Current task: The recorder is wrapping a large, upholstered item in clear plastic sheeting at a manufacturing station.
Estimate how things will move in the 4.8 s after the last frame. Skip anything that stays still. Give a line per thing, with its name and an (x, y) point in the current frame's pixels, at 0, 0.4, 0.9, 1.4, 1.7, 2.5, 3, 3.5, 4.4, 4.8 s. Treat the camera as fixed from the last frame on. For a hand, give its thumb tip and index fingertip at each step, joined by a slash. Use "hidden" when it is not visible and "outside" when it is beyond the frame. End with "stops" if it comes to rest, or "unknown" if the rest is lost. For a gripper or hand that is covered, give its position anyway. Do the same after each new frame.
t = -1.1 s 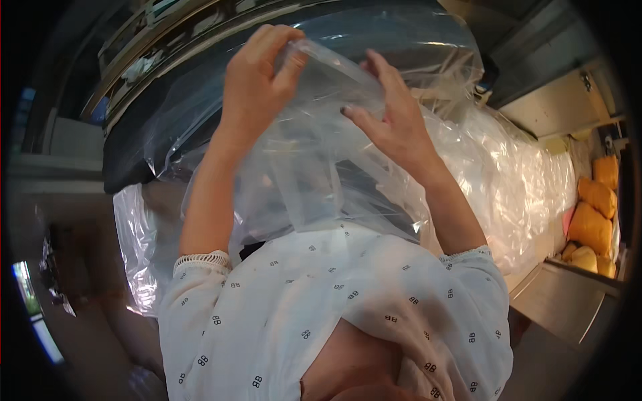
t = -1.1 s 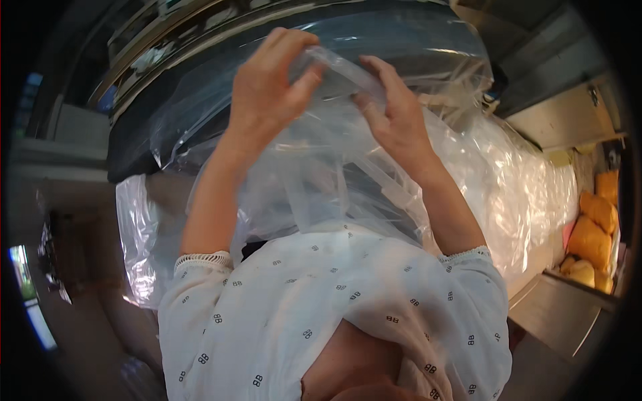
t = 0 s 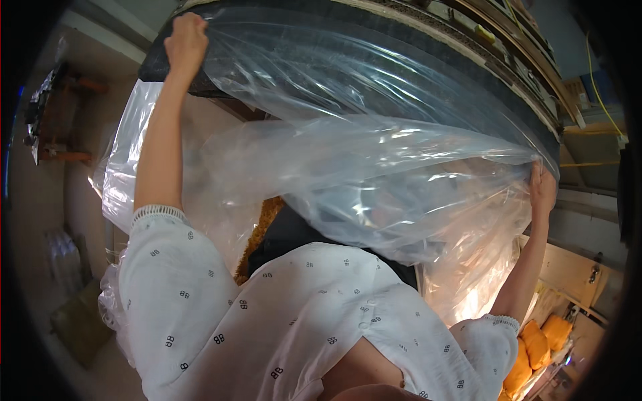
large clear plastic sheet: (366, 155) (375, 165) (363, 162) (355, 144) (348, 128) (327, 125) (315, 126) (390, 152) (430, 177) (420, 173)
left hand: (205, 22)/(200, 20) (223, 50)/(218, 41) (186, 101)/(184, 95) (271, 66)/(245, 29) (234, 7)/outside (169, 33)/(167, 36) (164, 27)/(163, 28) (166, 17)/(164, 18) (137, 37)/(132, 40) (137, 43)/(134, 43)
right hand: (535, 160)/(535, 171) (520, 138)/(523, 145) (521, 145)/(523, 144) (523, 143)/(523, 151) (522, 142)/(523, 150) (523, 170)/(523, 162) (519, 182)/(519, 169) (516, 219)/(520, 211) (537, 203)/(550, 193) (559, 168)/(562, 166)

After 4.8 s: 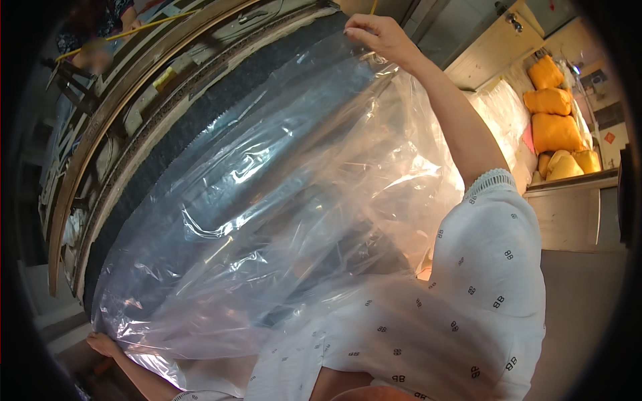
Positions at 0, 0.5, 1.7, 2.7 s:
large clear plastic sheet: (276, 211) (270, 232) (231, 210) (196, 237)
left hand: (93, 333)/(92, 334) (90, 347)/(91, 348) (82, 314)/(83, 315) (73, 298)/(75, 296)
right hand: (351, 31)/(353, 24) (359, 63)/(359, 62) (324, 7)/(326, 5) outside

